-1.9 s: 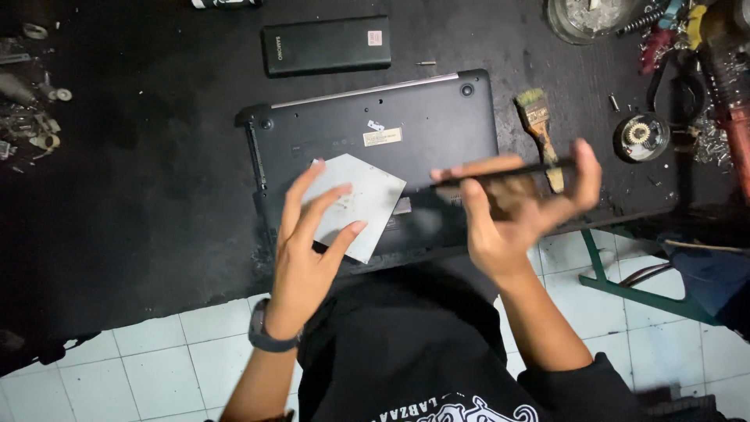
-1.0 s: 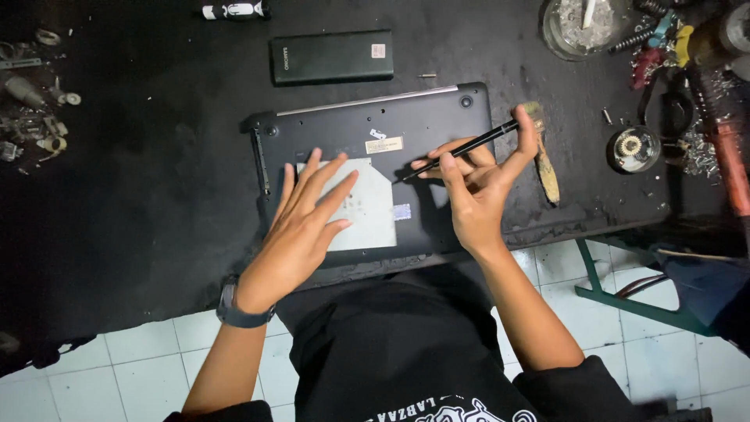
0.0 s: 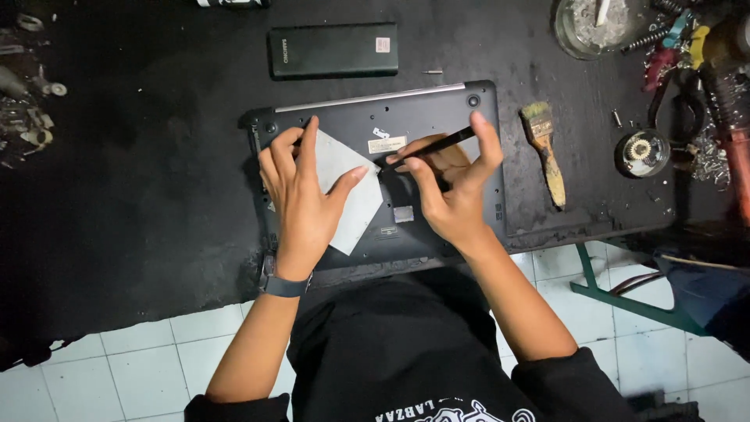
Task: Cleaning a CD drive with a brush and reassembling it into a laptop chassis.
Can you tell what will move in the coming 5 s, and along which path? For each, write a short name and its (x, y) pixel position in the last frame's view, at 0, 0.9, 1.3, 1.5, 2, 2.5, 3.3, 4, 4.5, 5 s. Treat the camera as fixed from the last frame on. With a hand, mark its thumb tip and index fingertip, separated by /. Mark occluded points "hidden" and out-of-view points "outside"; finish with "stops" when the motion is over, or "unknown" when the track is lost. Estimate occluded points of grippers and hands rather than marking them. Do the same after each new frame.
silver CD drive: (328, 190) (328, 191) (328, 190) (329, 190) (329, 190) (330, 190) (329, 191) (330, 199) (347, 202) (350, 200)
black precision screwdriver: (430, 148) (392, 172) (390, 176) (396, 170) (395, 169) (396, 171) (386, 174) (533, 113) (487, 120) (477, 124)
left hand: (361, 166)/(315, 121) (362, 169)/(326, 125) (362, 167)/(327, 126) (362, 169)/(327, 126) (361, 166)/(327, 126) (361, 166)/(325, 125) (364, 168)/(327, 128) (332, 215)/(322, 165) (353, 236)/(314, 200) (331, 215)/(313, 194)
right hand: (412, 157)/(467, 121) (383, 177)/(403, 150) (383, 178)/(396, 168) (384, 175)/(405, 146) (374, 184)/(404, 151) (387, 178)/(414, 160) (375, 172)/(384, 157) (542, 105)/(624, 94) (481, 115)/(550, 98) (458, 119)/(522, 95)

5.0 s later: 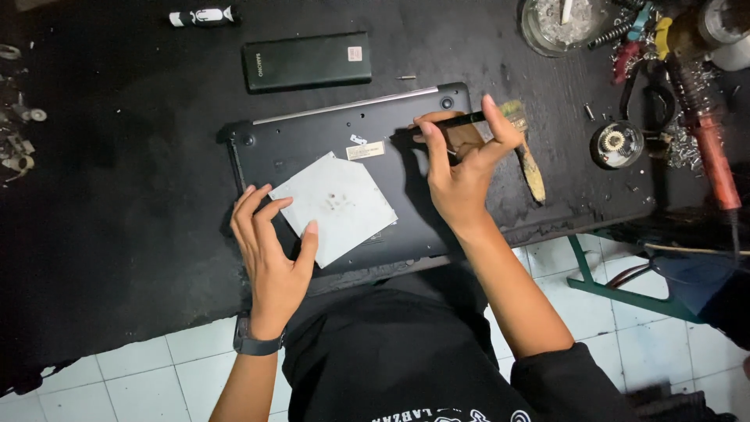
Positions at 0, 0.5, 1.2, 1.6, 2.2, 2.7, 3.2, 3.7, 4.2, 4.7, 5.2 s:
black precision screwdriver: (445, 124) (442, 122) (444, 128) (444, 134) (456, 138) (472, 134) (498, 242) (490, 261) (496, 272) (487, 284) (474, 295)
left hand: (311, 223)/(292, 203) (319, 220)/(287, 214) (306, 220)/(270, 237) (276, 206)/(261, 229) (391, 163)/(390, 159) (381, 145)/(387, 128) (391, 262)/(402, 247) (382, 258)/(385, 255) (379, 261)/(386, 260) (375, 261)/(382, 260) (377, 255)/(389, 254)
right hand: (428, 121)/(484, 94) (426, 119)/(479, 90) (439, 123)/(495, 98) (434, 130)/(493, 98) (443, 133)/(511, 104) (466, 129)/(540, 107) (491, 237)/(572, 214) (482, 260)/(565, 252) (485, 275)/(576, 271) (463, 282)/(558, 298) (554, 321)/(433, 282)

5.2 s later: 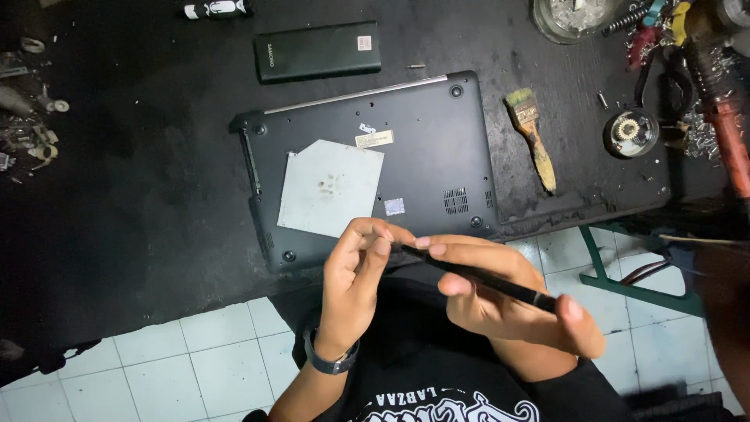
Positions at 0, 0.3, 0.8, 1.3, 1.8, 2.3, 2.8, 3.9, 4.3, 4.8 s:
silver CD drive: (330, 190) (330, 190) (332, 193) (314, 187) (322, 186) (323, 186) (320, 192) (325, 201) stops
black precision screwdriver: (478, 277) (459, 261) (459, 170) (445, 168) (426, 170) (430, 167) (433, 153) (440, 165) (407, 213) (389, 233)
left hand: (384, 239)/(395, 239) (380, 235)/(391, 241) (321, 210)/(294, 167) (333, 210)/(288, 196) (360, 214)/(357, 170) (361, 219)/(355, 174) (282, 207)/(288, 181) (358, 221)/(344, 172) (361, 211)/(342, 165) (360, 210)/(341, 164)
right hand: (558, 302)/(438, 265) (429, 272)/(524, 271) (453, 170)/(521, 138) (434, 170)/(494, 132) (416, 176)/(459, 144) (417, 173)/(478, 128) (427, 156)/(479, 112) (430, 165)/(494, 130) (394, 218)/(428, 200) (369, 238)/(394, 234)

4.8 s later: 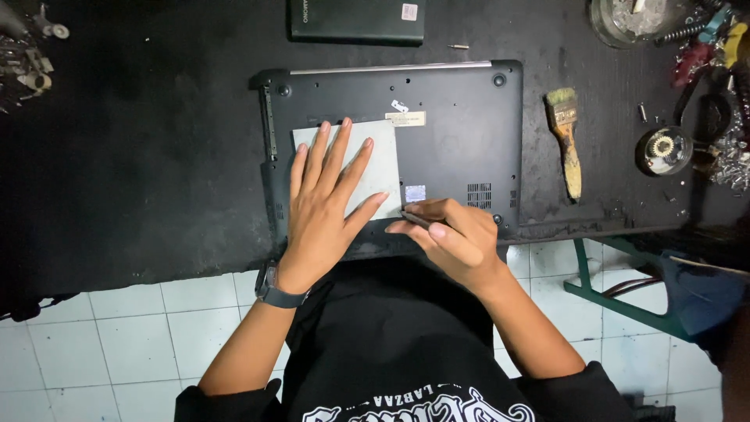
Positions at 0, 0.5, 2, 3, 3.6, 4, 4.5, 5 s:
silver CD drive: (347, 172) (348, 171) (348, 172) (349, 172) (351, 173) (353, 172) (347, 234) (395, 233)
black precision screwdriver: (418, 220) (418, 214) (417, 223) (419, 225) (550, 133) (543, 134) (534, 136) (526, 138)
small silver metal bracket: (400, 107) (400, 107) (400, 107) (400, 107) (400, 107) (400, 107) (436, 151) (491, 217)
left hand: (385, 192)/(374, 140) (384, 194)/(374, 141) (385, 192)/(374, 139) (387, 194)/(375, 142) (377, 228)/(380, 136) (379, 229)/(362, 124) (291, 240)/(362, 204) (404, 241)/(413, 225)
right hand: (392, 222)/(428, 222) (417, 225)/(432, 210) (401, 222)/(428, 229) (410, 224)/(408, 223) (537, 147)/(566, 99) (435, 128)/(440, 104) (405, 118)/(417, 119) (502, 219)/(503, 219)

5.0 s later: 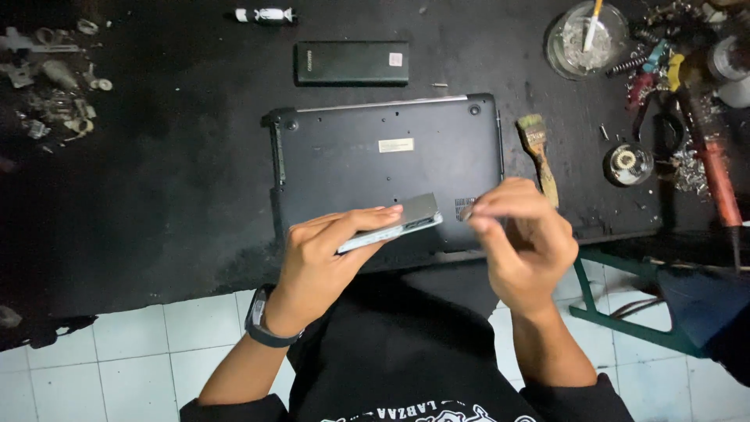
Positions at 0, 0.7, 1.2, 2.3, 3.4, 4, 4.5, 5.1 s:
silver CD drive: (387, 227) (399, 230) (395, 229) (402, 224) (409, 218) (408, 217) (409, 217) (403, 206)
black precision screwdriver: (502, 158) (502, 158) (502, 158) (502, 158) (502, 158) (504, 148) (506, 146) (512, 138)
small silver metal bracket: (468, 213) (403, 230) (400, 231) hidden hidden hidden hidden hidden
left hand: (395, 235)/(401, 218) (397, 230)/(401, 222) (398, 239)/(392, 225) (399, 231)/(393, 223) (401, 227)/(397, 221) (402, 228)/(397, 222) (402, 228)/(397, 222) (397, 209)/(391, 204)
right hand: (473, 210)/(475, 210) (414, 223)/(406, 225) (410, 222)/(404, 226) (425, 216)/(414, 213) (506, 159)/(511, 148) (504, 162)/(518, 163) (509, 158)/(518, 159) (521, 147)/(530, 136)

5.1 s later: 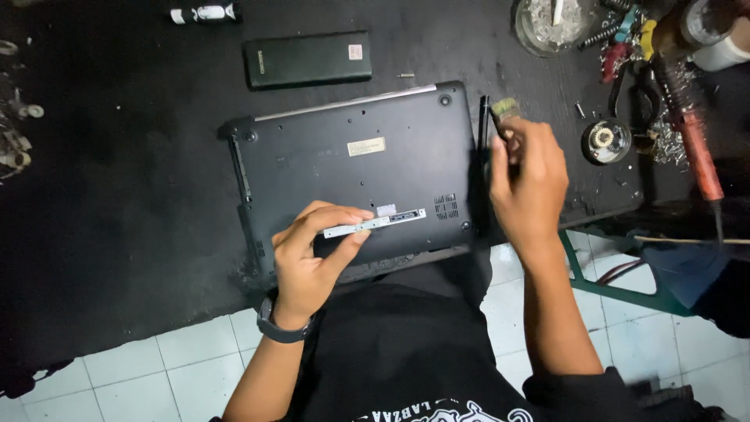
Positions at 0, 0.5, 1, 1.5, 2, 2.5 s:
silver CD drive: (375, 223) (375, 230) (349, 210) (324, 206) (330, 206) (334, 206)
black precision screwdriver: (482, 143) (482, 143) (482, 143) (482, 143) (486, 140) (482, 122)
small silver metal bracket: hidden (378, 223) (433, 157) stops
left hand: (369, 227)/(362, 222) (380, 229)/(371, 221) (320, 208)/(310, 199) (317, 227)/(343, 222) (319, 252)/(357, 226) (316, 223)/(323, 195)
right hand: (496, 140)/(504, 128) (377, 231)/(381, 231) (441, 156)/(440, 145) (486, 149)/(505, 155) (482, 155)/(503, 157) (496, 142)/(519, 121)

